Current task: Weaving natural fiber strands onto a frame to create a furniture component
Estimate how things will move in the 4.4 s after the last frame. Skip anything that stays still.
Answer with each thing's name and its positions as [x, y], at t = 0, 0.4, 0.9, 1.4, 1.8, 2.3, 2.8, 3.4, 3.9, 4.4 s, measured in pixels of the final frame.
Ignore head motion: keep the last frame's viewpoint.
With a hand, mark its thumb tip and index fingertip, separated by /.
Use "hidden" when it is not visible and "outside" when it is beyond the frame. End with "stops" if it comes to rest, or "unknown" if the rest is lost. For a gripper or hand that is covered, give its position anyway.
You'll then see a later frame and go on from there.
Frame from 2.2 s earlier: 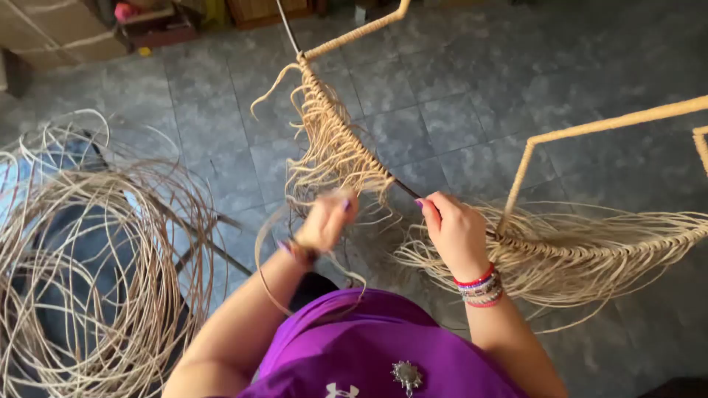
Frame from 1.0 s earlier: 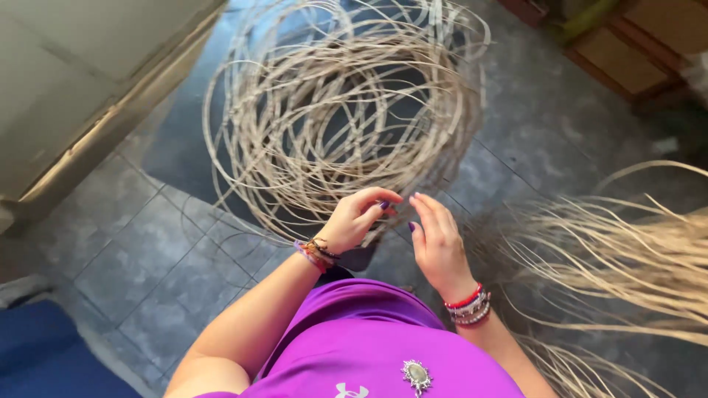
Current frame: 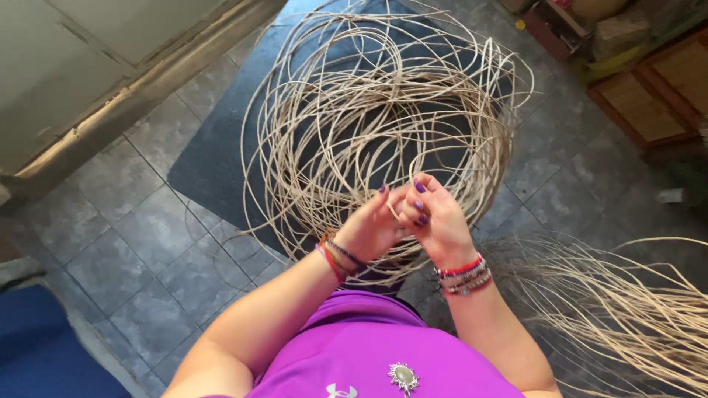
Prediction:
tan fiber strand: [394, 211] [403, 213] [423, 216] [440, 233] [435, 253] [424, 251] [422, 251] [446, 242] [426, 256] [433, 259]
left hand: [386, 186]/[418, 187] [335, 140]/[346, 141] [437, 209]/[450, 216] [405, 149]/[416, 164] [425, 175]/[436, 187] [414, 181]/[420, 194] [424, 175]/[436, 193] [378, 122]/[407, 123] [401, 156]/[429, 173] [423, 216]/[418, 228]
right hand: [417, 184]/[415, 181] [461, 254]/[456, 246] [433, 242]/[451, 233] [472, 292]/[462, 286] [453, 302]/[442, 298] [431, 291]/[423, 288] [426, 297]/[419, 294] [447, 297]/[428, 294] [433, 288]/[418, 292] [433, 287]/[413, 282]

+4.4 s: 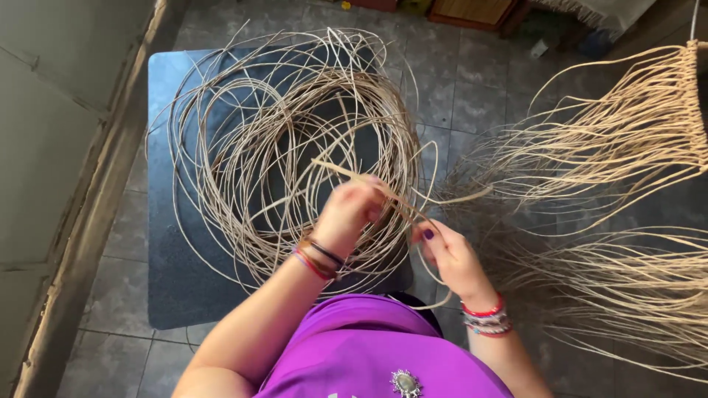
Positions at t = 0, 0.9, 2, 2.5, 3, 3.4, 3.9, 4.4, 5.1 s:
tan fiber strand: [412, 212] [475, 253] [619, 361] [661, 370] [701, 359] [704, 373] [685, 345] [667, 281] [686, 248]
left hand: [380, 187]/[383, 198] [451, 220]/[473, 212] [617, 287]/[626, 299] [621, 309]/[593, 327] [599, 286]/[584, 282] [681, 373]/[671, 367] [667, 353]/outside [637, 292]/[695, 249] [657, 208]/[655, 208]
right hand: [428, 233]/[412, 242] [484, 277]/[466, 280] [613, 391]/[606, 382] outside outside outside/[706, 373] [679, 347]/[674, 343] [675, 295]/[668, 290] outside

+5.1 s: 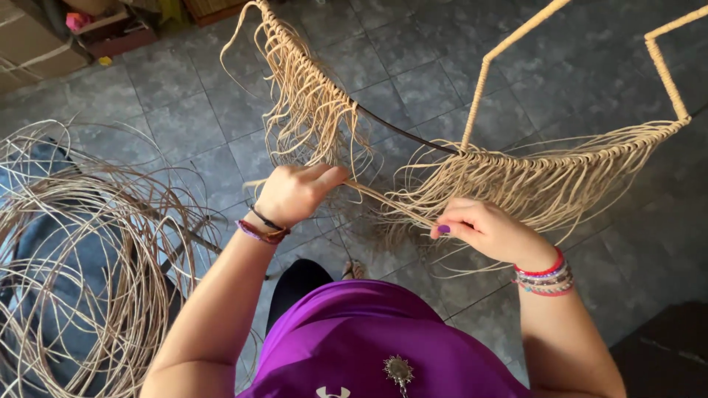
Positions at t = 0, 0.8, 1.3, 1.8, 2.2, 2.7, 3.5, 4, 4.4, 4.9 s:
tan fiber strand: [387, 201] [392, 184] [392, 98] [412, 159] [420, 165] [413, 156] [411, 153] [418, 153] [418, 155] [415, 158]
left hand: [334, 182]/[343, 177] [351, 191]/[356, 171] [382, 184]/[392, 155] [403, 195]/[400, 211] [415, 151]/[413, 155] [376, 93]/[397, 95] [385, 164]/[395, 132] [395, 149]/[407, 124] [364, 118]/[362, 126] [399, 148]/[405, 137]
right hand: [444, 229]/[436, 233] [450, 199]/[440, 193] [433, 116]/[428, 108] [417, 179]/[407, 170] [414, 187]/[410, 184] [423, 172]/[423, 169] [419, 168]/[409, 169] [424, 173]/[411, 167] [419, 175]/[405, 172] [420, 174]/[403, 170]

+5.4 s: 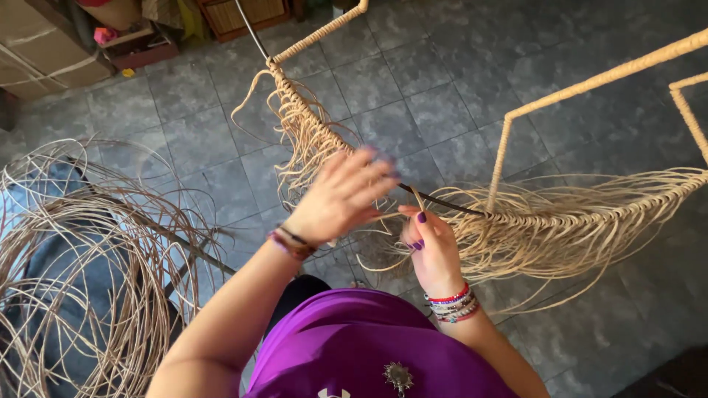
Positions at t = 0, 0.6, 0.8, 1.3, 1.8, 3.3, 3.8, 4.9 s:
tan fiber strand: [418, 199] [407, 205] [409, 209] [415, 210] [390, 207] hidden hidden hidden
left hand: [384, 213]/[396, 180] [402, 120]/[391, 149] [407, 122]/[394, 148] [414, 104]/[406, 132] [368, 235]/[365, 266] [322, 254]/[339, 232] [171, 359]/[174, 335] outside
right hand: [420, 215]/[402, 207] [412, 227]/[411, 225] [410, 234]/[397, 239] [413, 240]/[404, 239] [383, 258]/[379, 241] [397, 229]/[398, 205] [212, 351]/[189, 343] [216, 290]/[209, 288]

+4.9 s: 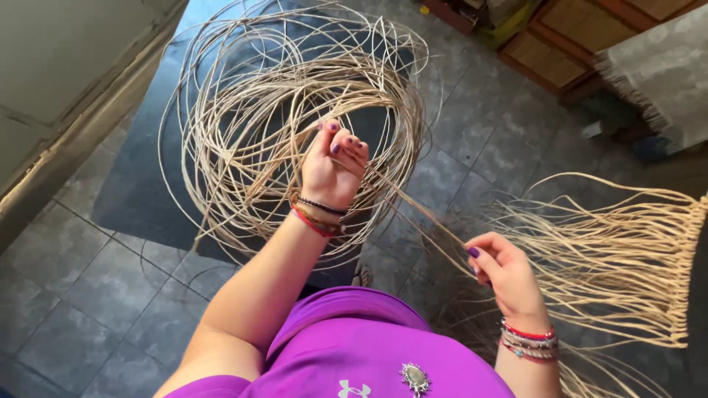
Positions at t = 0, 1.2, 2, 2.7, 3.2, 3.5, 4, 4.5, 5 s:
tan fiber strand: [415, 207] [323, 199] [344, 238] [356, 222] [373, 262] [384, 290] [416, 362] outside outside
left hand: [323, 123]/[331, 131] [276, 118]/[287, 129] [337, 194]/[362, 210] [367, 235]/[366, 249] [366, 233]/[381, 245] [388, 275]/[380, 289] [441, 319]/[447, 336] outside [548, 315]/[558, 321]
right hand: [472, 250]/[468, 243] [364, 249]/[357, 249] [344, 246]/[337, 246] [364, 248]/[363, 239] [385, 286]/[374, 280] [397, 314]/[386, 306] [428, 379]/[411, 369] outside outside

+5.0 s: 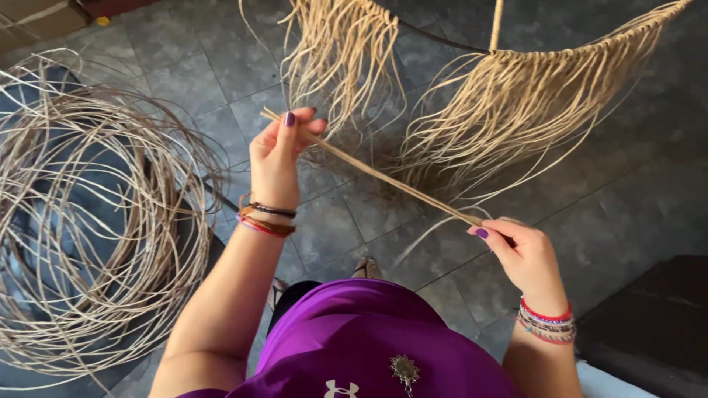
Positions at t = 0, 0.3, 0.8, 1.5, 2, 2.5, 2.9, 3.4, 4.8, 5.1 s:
tan fiber strand: [387, 180] [476, 195] [445, 163] [399, 147] [389, 109] [410, 89] [398, 64] [391, 70] [425, 70] [431, 75]
left hand: [290, 118]/[310, 112] [447, 211]/[448, 140] [369, 163]/[376, 152] [394, 174]/[408, 110] [358, 127]/[360, 92] [369, 90]/[376, 87] [338, 57]/[343, 60] [337, 46]/[337, 48] [425, 91]/[417, 107] [443, 114]/[431, 116]
right hand: [477, 231]/[474, 227] [467, 220]/[463, 217] [525, 190]/[513, 194] [421, 157]/[417, 152] [452, 125]/[444, 124] [453, 102]/[441, 100] [466, 67]/[449, 77] [457, 100]/[458, 108] [442, 69]/[448, 41] [443, 109]/[417, 95]

